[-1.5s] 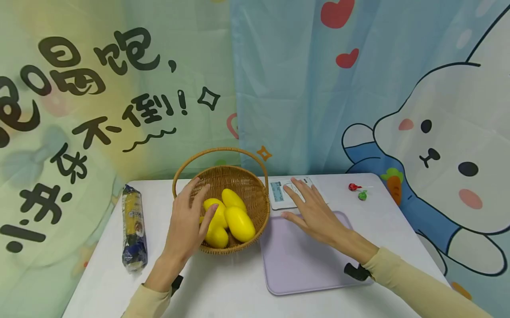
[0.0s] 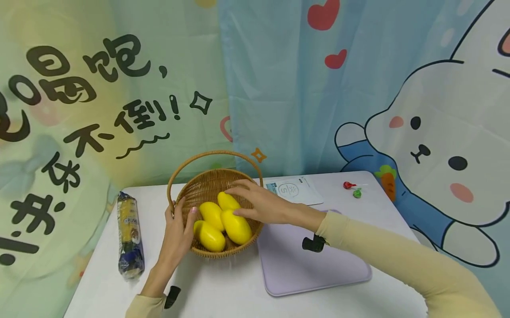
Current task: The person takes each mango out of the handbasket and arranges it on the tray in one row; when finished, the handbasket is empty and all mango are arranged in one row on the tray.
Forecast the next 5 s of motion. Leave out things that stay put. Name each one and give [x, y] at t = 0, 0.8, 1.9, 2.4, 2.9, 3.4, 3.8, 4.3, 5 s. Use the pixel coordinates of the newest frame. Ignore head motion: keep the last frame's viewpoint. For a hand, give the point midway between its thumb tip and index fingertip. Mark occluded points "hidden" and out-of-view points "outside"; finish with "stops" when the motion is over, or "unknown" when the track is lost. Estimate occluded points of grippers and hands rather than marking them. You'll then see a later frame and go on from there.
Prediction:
yellow mango: [237, 227] [236, 226] [245, 212] [283, 204] [279, 238] [275, 247] stops
right hand: [236, 201] [237, 221] [247, 206] [286, 197] [281, 229] [278, 237] [278, 236] [281, 224] [255, 195]

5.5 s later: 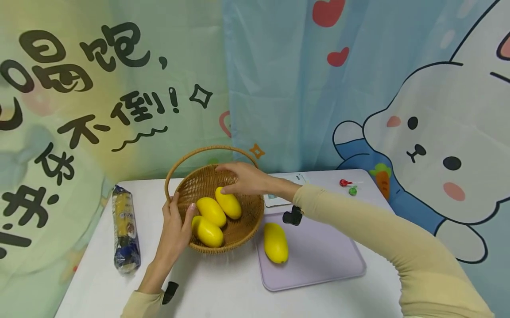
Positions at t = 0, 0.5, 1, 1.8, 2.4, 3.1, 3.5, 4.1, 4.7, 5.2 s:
yellow mango: [228, 203] [228, 203] [228, 203] [226, 201] [223, 190] [286, 192] [299, 214] [296, 237] stops
right hand: [225, 180] [225, 188] [229, 199] [226, 200] [224, 190] [287, 190] [299, 209] [297, 228] stops

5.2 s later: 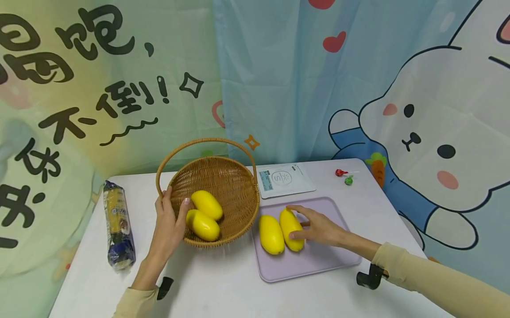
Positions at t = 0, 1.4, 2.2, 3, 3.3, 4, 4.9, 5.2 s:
yellow mango: [207, 204] [207, 204] [207, 204] [206, 207] [205, 207] [204, 206] [226, 190] [237, 192]
right hand: [293, 218] [242, 183] [207, 190] [209, 204] [209, 205] [209, 205] [227, 190] [238, 192]

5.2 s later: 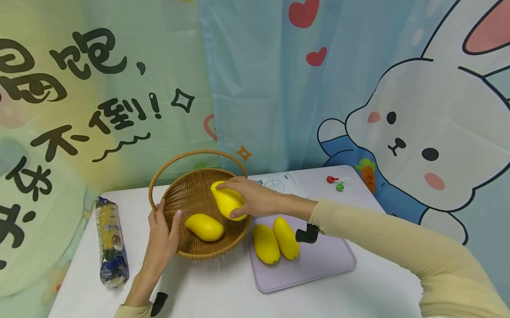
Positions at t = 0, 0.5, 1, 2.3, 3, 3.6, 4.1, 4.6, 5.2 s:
yellow mango: [229, 201] [263, 193] [303, 193] [304, 230] stops
right hand: [230, 201] [267, 192] [305, 191] [304, 225] [304, 225] [306, 220] [303, 187] [250, 182] [200, 197]

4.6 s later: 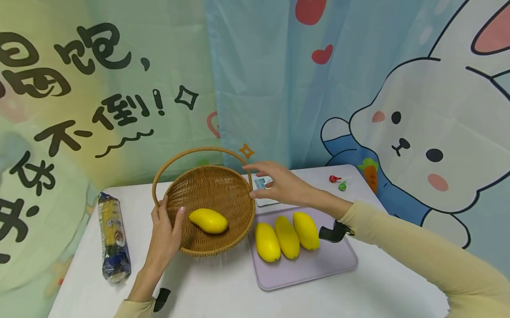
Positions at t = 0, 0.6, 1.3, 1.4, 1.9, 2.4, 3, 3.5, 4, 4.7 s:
yellow mango: [209, 221] [209, 221] [208, 223] [208, 222] [207, 220] [215, 215] [242, 199] [297, 187] [329, 201] [326, 218]
right hand: [253, 181] [203, 195] [207, 223] [209, 224] [212, 222] [219, 216] [248, 201] [301, 189] [331, 201] [327, 217]

